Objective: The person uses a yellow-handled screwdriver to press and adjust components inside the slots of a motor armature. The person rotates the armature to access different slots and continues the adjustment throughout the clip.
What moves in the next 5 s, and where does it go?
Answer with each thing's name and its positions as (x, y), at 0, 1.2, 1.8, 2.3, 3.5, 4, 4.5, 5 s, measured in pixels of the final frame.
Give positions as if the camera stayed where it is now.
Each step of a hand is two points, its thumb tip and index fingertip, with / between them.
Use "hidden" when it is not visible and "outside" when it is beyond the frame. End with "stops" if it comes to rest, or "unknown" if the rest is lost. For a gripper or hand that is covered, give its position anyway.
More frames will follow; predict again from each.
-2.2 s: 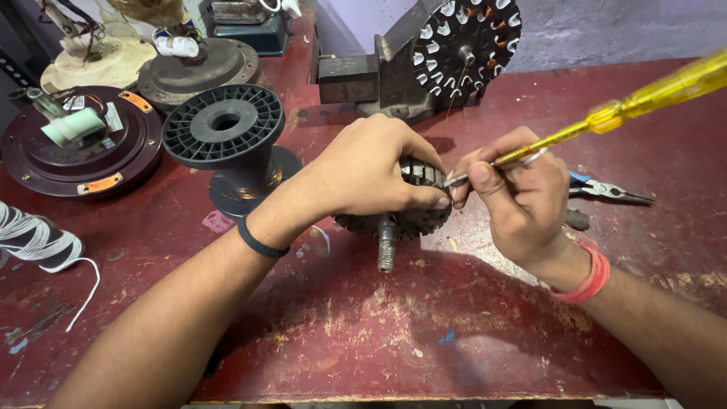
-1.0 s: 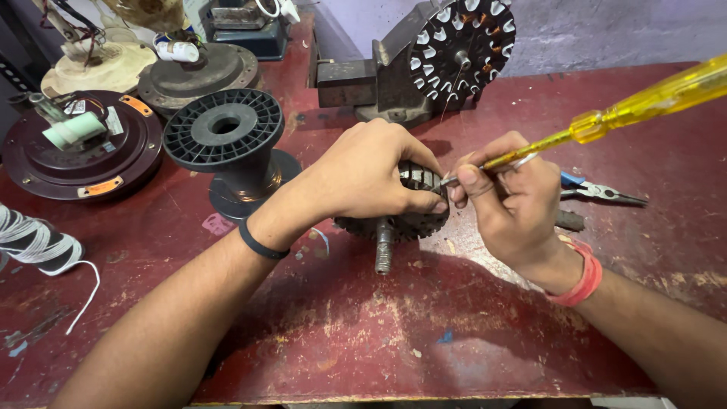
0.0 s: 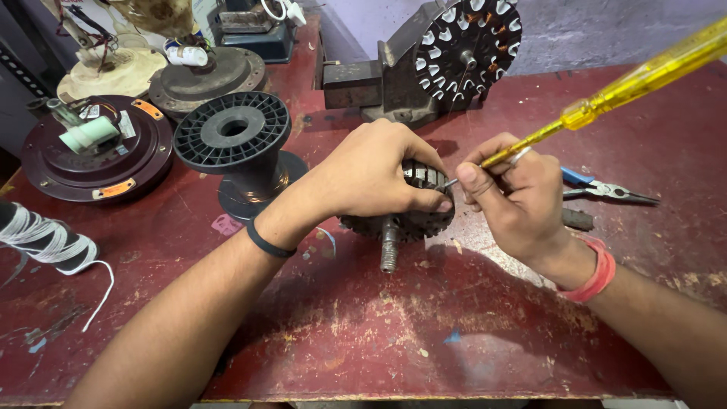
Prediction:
yellow-handled screwdriver: (578, 115) (517, 98) (496, 112) (576, 83) (575, 146) (575, 117) (525, 100) (517, 108)
right hand: (463, 165)/(468, 172) (456, 156)/(455, 167) (457, 160)/(455, 176) (467, 160)/(469, 169) (458, 178)/(460, 185) (458, 172)/(465, 184) (461, 153)/(458, 172) (464, 156)/(458, 174)

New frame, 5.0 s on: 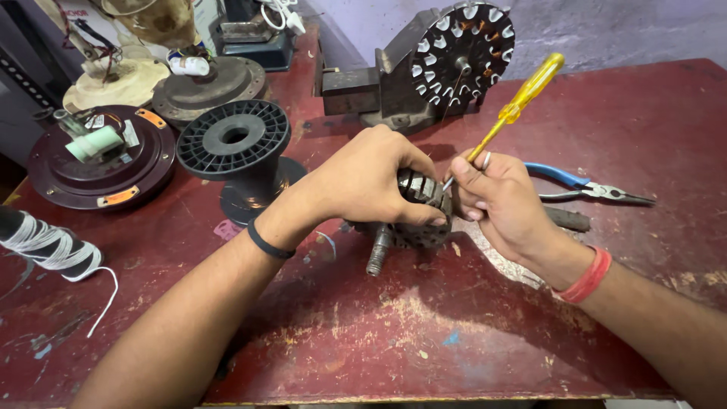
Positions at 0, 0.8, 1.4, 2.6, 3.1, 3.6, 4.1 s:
yellow-handled screwdriver: (510, 112) (595, 114) (576, 107) (551, 105) (535, 109) (535, 139) (534, 148)
left hand: (435, 221)/(426, 189) (431, 221)/(422, 193) (433, 217)/(430, 189) (407, 238)/(435, 198) (400, 243)/(415, 195) (404, 258)/(422, 207) (400, 260)/(417, 202)
right hand: (460, 160)/(454, 177) (477, 162)/(472, 175) (460, 167)/(469, 180) (482, 154)/(469, 161) (478, 167)/(467, 169) (466, 206)/(460, 197) (457, 213)/(450, 205)

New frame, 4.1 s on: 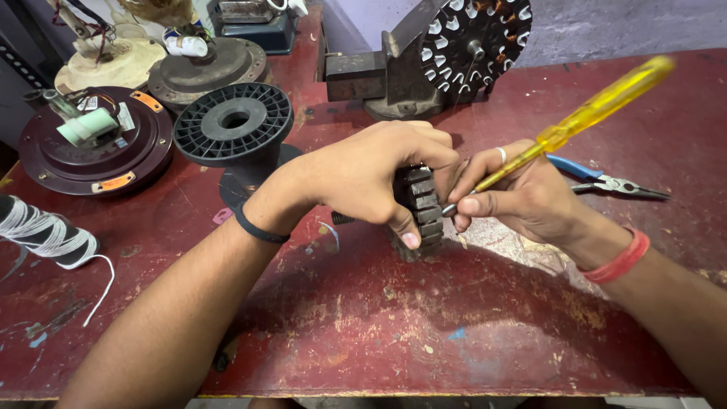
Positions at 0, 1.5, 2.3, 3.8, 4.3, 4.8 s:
yellow-handled screwdriver: (553, 139) (529, 111) (526, 111) (518, 111) (527, 100) (530, 97)
left hand: (410, 253)/(429, 194) (411, 254)/(426, 192) (420, 244)/(430, 184) (430, 236)/(433, 178) stops
right hand: (469, 205)/(462, 197) (466, 178)/(461, 182) stops

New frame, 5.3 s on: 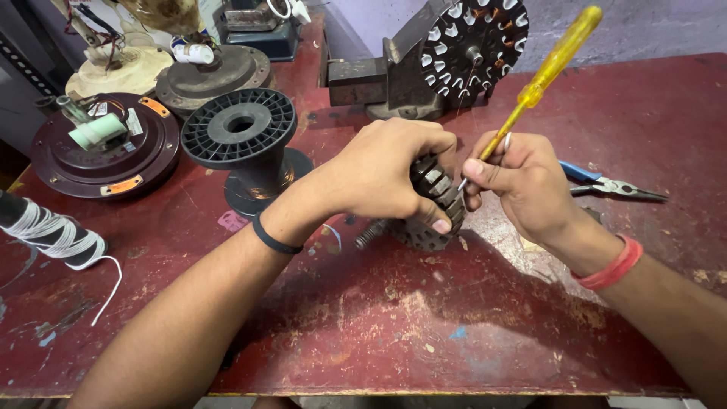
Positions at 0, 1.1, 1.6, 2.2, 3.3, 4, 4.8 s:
yellow-handled screwdriver: (529, 95) (616, 93) (617, 93) (599, 94) (590, 102) (634, 100) (599, 87)
left hand: (446, 231)/(439, 175) (453, 208)/(453, 169) (455, 212)/(450, 177) (454, 215)/(454, 180) (452, 213)/(455, 177) (456, 216)/(453, 175) (459, 217)/(456, 180)
right hand: (471, 163)/(471, 171) (492, 151)/(496, 157) (495, 151)/(499, 159) (506, 142)/(505, 155) (500, 147)/(497, 165) (513, 142)/(509, 155) (497, 157)/(489, 170)

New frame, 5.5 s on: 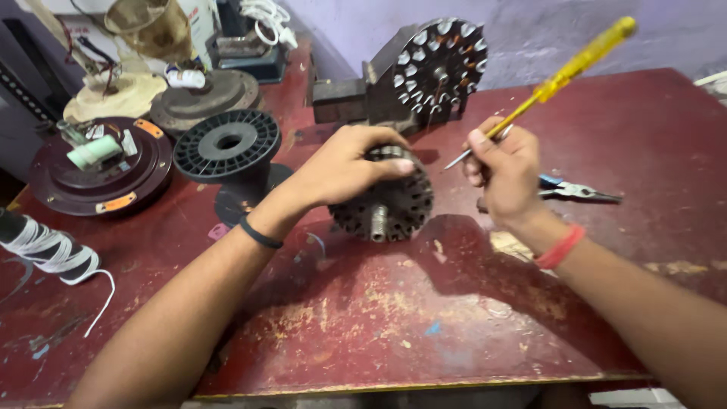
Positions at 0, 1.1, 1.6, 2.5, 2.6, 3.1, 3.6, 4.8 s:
yellow-handled screwdriver: (545, 91) (529, 156) (518, 187) (492, 102) (484, 117) (488, 126) (491, 127) (492, 120)
left hand: (412, 168)/(408, 155) (363, 207)/(392, 150) (399, 225)/(400, 147) (406, 238)/(410, 154) stops
right hand: (475, 131)/(475, 146) (443, 172)/(441, 173) (425, 190)/(426, 183) (434, 170)/(434, 176) (431, 180)/(427, 185) (424, 189)/(429, 193) (430, 188)/(435, 194) (431, 183)/(437, 193)

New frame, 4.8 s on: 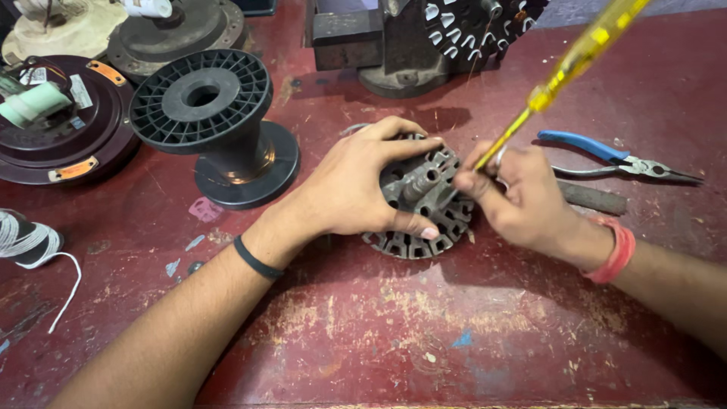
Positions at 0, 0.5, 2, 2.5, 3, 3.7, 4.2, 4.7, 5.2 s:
yellow-handled screwdriver: (540, 99) (544, 96) (552, 87) (550, 90) (544, 98) (551, 81) (556, 94) (556, 108) (553, 116)

